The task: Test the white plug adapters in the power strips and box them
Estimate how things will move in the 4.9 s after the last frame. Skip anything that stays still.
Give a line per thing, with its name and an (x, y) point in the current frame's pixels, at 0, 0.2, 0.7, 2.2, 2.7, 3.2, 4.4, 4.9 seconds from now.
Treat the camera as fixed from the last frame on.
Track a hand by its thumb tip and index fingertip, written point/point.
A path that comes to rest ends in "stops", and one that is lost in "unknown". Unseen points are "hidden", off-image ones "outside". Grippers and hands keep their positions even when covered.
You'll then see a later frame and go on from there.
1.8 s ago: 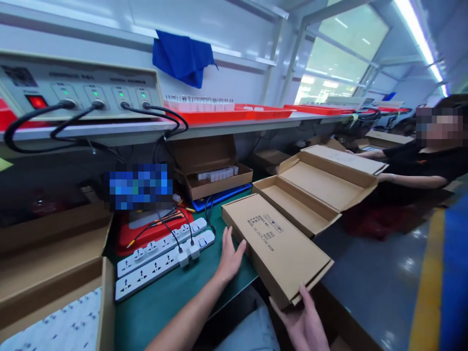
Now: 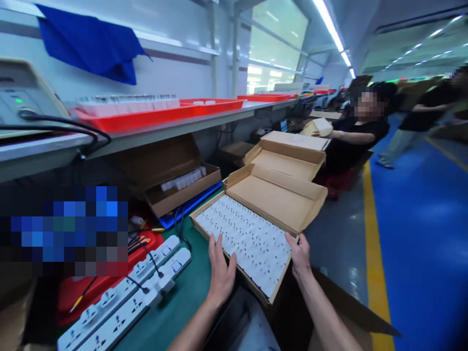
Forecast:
cardboard box of white adapters: (245, 239) (234, 239) (193, 280) stops
stack of white plug adapters: hidden hidden hidden hidden hidden (176, 349) (195, 330) outside
left hand: (230, 256)/(221, 237) (221, 252)/(213, 235) (198, 345)/(195, 310) unknown
right hand: (284, 236)/(286, 234) (274, 231)/(277, 228) (258, 269)/(258, 275) (228, 253)/(224, 265) unknown

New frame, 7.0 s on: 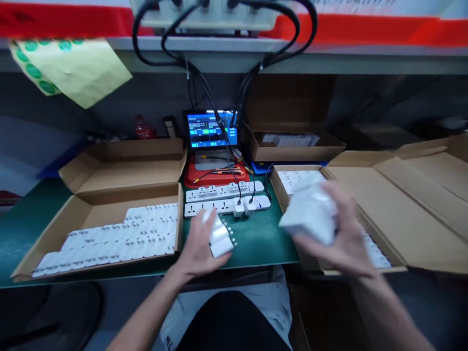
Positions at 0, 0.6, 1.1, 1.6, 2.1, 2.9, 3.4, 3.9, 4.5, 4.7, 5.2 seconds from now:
stack of white plug adapters: (219, 235) (223, 245) (228, 250) (219, 244) (218, 232) (217, 237) stops
stack of white plug adapters: (310, 213) (236, 243) (250, 248) (260, 240) stops
white plug adapter: hidden hidden hidden hidden hidden (181, 210) (190, 211) (202, 211) stops
black test cable: (238, 189) (238, 189) (238, 189) (238, 189) (238, 189) (238, 189) (238, 189) (238, 189) (237, 189) (238, 188) (203, 186)
black test cable: (254, 188) (254, 188) (254, 188) (254, 188) (254, 188) (254, 188) (254, 188) (253, 189) (253, 187) (256, 184) (231, 186)
left hand: (224, 254)/(214, 211) (225, 269)/(215, 217) (232, 278)/(225, 216) (214, 268)/(235, 226) (226, 265)/(233, 256) (183, 208)/(183, 197) (195, 211)/(200, 206) (203, 218)/(212, 204) (239, 207)/(242, 202) (241, 206)/(242, 207) (210, 200)/(209, 209)
right hand: (291, 234)/(309, 195) (235, 273)/(226, 220) (251, 290)/(257, 218) (260, 261)/(256, 220) (255, 268)/(244, 259) (216, 212)/(217, 200) (211, 222)/(213, 204) (251, 205)/(255, 207) (250, 203)/(250, 206) (251, 199)/(251, 202) (226, 205)/(227, 209)

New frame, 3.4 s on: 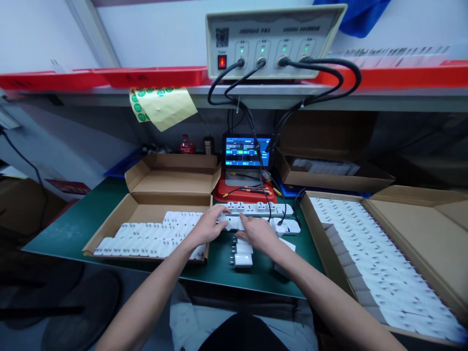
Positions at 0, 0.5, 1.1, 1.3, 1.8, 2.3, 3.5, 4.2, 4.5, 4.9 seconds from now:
pair of white plug adapters: (278, 227) (278, 227) (278, 227) (278, 227) hidden hidden (268, 230) (264, 237) (183, 209) hidden
black test cable: (269, 207) (269, 207) (268, 208) (268, 207) (237, 200) (228, 201) (233, 205) stops
black test cable: (284, 210) (284, 210) (283, 208) (287, 206) (262, 204) (250, 204) stops
left hand: (226, 223)/(231, 218) (230, 231)/(240, 218) (267, 227)/(271, 221) (268, 226)/(269, 227) (240, 214)/(239, 222) (231, 217)/(229, 225) (230, 219)/(229, 227) (262, 253)/(269, 230) (186, 211)/(185, 202) (165, 209)/(163, 217)
right hand: (237, 236)/(240, 219) (281, 226)/(284, 228) (279, 224)/(278, 227) (280, 220)/(279, 224) (255, 221)/(255, 226) (245, 220)/(244, 225) (273, 237)/(258, 223) (268, 230)/(257, 219) (291, 244)/(282, 231) (284, 251)/(276, 245)

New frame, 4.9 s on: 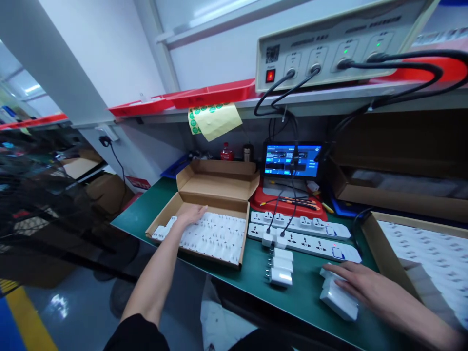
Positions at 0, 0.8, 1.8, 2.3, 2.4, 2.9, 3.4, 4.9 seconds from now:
white plug adapter: hidden (280, 283) (307, 243) (308, 244) stops
white plug adapter: hidden (333, 247) (321, 247) (322, 249) stops
black test cable: (273, 214) (273, 214) (273, 214) (273, 214) (273, 214) (272, 213) (271, 209) (316, 226)
black test cable: (291, 216) (291, 216) (291, 216) (291, 216) (291, 216) (289, 215) (340, 222) (339, 228)
left hand: (205, 208)/(202, 216) (281, 289)/(291, 291) (309, 253)/(319, 242) (312, 258)/(324, 244) (306, 251)/(312, 241) (266, 231)/(269, 233) (265, 227)/(268, 231) (303, 242)/(304, 235)
right hand: (335, 280)/(323, 270) (344, 256)/(328, 235) (321, 258)/(319, 240) (324, 260)/(319, 240) (320, 256)/(315, 236) (277, 236)/(280, 237) (324, 236)/(325, 240) (323, 245)/(328, 250)

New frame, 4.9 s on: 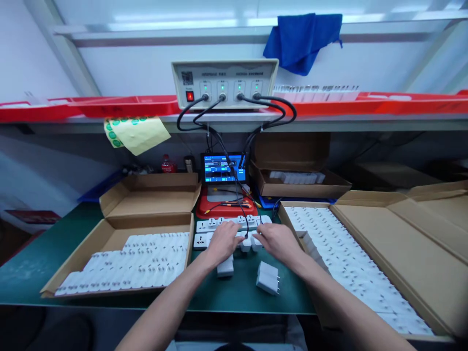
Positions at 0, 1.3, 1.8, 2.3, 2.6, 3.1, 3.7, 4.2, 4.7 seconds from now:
white plug adapter: hidden hidden hidden (277, 245) (246, 246) (225, 238) (223, 239) stops
white plug adapter: hidden hidden hidden hidden (225, 266) (231, 275) (194, 231) (209, 240) (212, 241)
left hand: (240, 240)/(241, 233) (187, 220)/(187, 216) unknown
right hand: (253, 238)/(258, 241) (254, 261)/(243, 247) (257, 264)/(260, 265) (274, 245)/(268, 237) (253, 253)/(244, 239) (226, 248)/(226, 236) (224, 249)/(224, 230) (262, 237)/(262, 234) (255, 238)/(257, 239)

